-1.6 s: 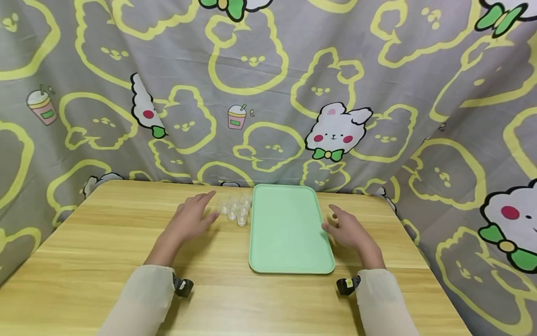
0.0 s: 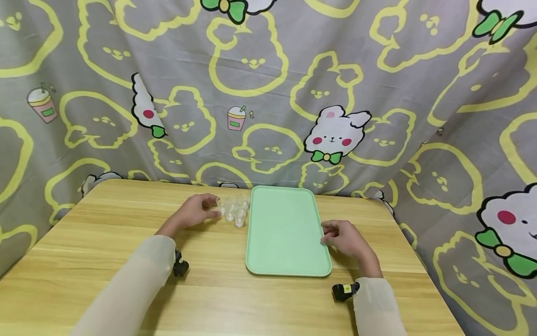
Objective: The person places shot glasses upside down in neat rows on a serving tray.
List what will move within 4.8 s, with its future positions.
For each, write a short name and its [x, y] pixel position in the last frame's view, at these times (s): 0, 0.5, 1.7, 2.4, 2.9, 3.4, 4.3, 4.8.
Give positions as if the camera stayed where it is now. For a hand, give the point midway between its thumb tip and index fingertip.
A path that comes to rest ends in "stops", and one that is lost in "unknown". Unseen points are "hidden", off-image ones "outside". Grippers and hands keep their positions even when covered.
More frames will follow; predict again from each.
clear shot glass: [221, 207] [221, 206] [236, 175] [260, 178] [262, 189] [276, 195] [299, 201] [300, 203]
left hand: [219, 208] [222, 210] [235, 180] [257, 179] [268, 189] [281, 197] [304, 200] [306, 202]

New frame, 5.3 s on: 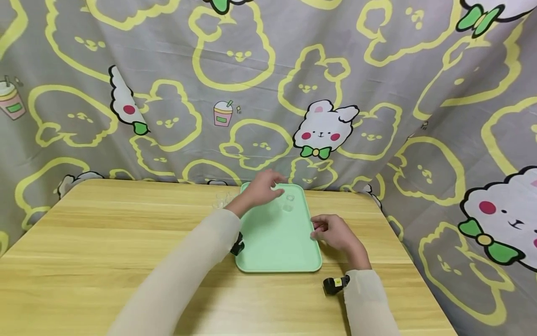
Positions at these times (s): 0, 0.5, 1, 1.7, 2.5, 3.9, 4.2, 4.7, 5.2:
clear shot glass: [218, 212] [218, 212] [218, 212] [218, 212] [218, 211] [211, 176] [225, 169] [241, 172] [250, 178]
left hand: [286, 188] [251, 179] [219, 191] [213, 212] [219, 216] [212, 179] [224, 172] [238, 172] [245, 176]

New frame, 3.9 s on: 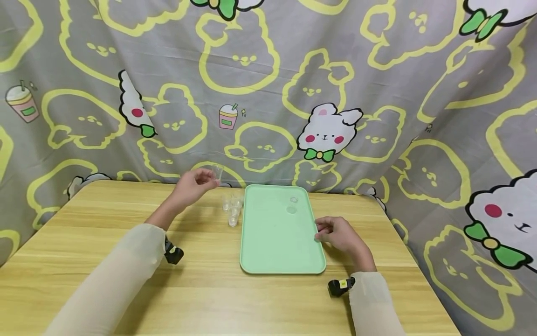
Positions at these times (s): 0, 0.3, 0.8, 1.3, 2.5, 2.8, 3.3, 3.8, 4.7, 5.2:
clear shot glass: [216, 177] [230, 171] [245, 174] [254, 179] [276, 194] [279, 198] [282, 201] stops
left hand: [217, 180] [229, 173] [243, 174] [249, 177] [282, 193] [286, 196] [288, 199] [288, 200] [280, 191] [255, 183]

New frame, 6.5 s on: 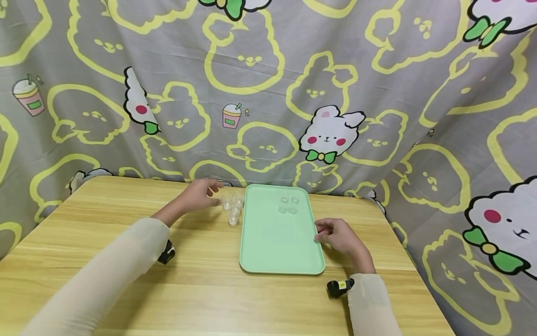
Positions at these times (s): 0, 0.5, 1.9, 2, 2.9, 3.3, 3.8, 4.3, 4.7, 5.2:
clear shot glass: [226, 203] [226, 203] [226, 200] [226, 199] [224, 181] [227, 176] [240, 174] [255, 174] [264, 177] [267, 181]
left hand: [222, 194] [221, 199] [228, 204] [228, 203] [223, 188] [227, 179] [239, 176] [254, 175] [263, 176] [266, 183]

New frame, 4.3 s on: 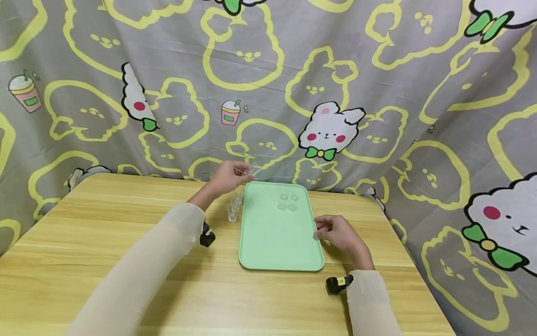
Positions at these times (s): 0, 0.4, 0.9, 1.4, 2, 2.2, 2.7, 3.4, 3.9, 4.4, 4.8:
clear shot glass: [254, 171] [263, 174] [266, 178] [262, 184] [268, 191] [269, 193] [271, 197] [273, 199] stops
left hand: [253, 172] [262, 174] [265, 180] [270, 184] [275, 191] [275, 192] [276, 195] [277, 196] [278, 196] [274, 191] [264, 185]

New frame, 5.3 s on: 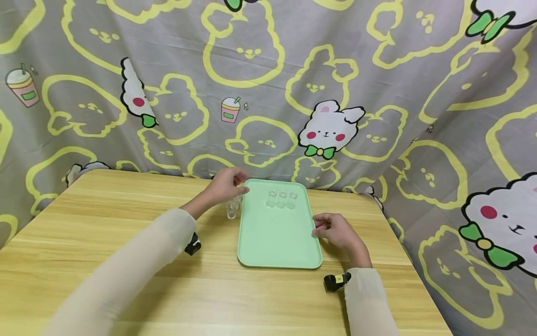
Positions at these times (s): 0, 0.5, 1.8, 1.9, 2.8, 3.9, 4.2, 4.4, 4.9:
clear shot glass: [232, 212] [232, 212] [232, 212] [232, 212] [234, 213] [237, 205] [246, 198] [252, 195] [261, 189]
left hand: [249, 185] [239, 193] [231, 208] [230, 209] [235, 218] [237, 215] [246, 207] [251, 203] [266, 197]

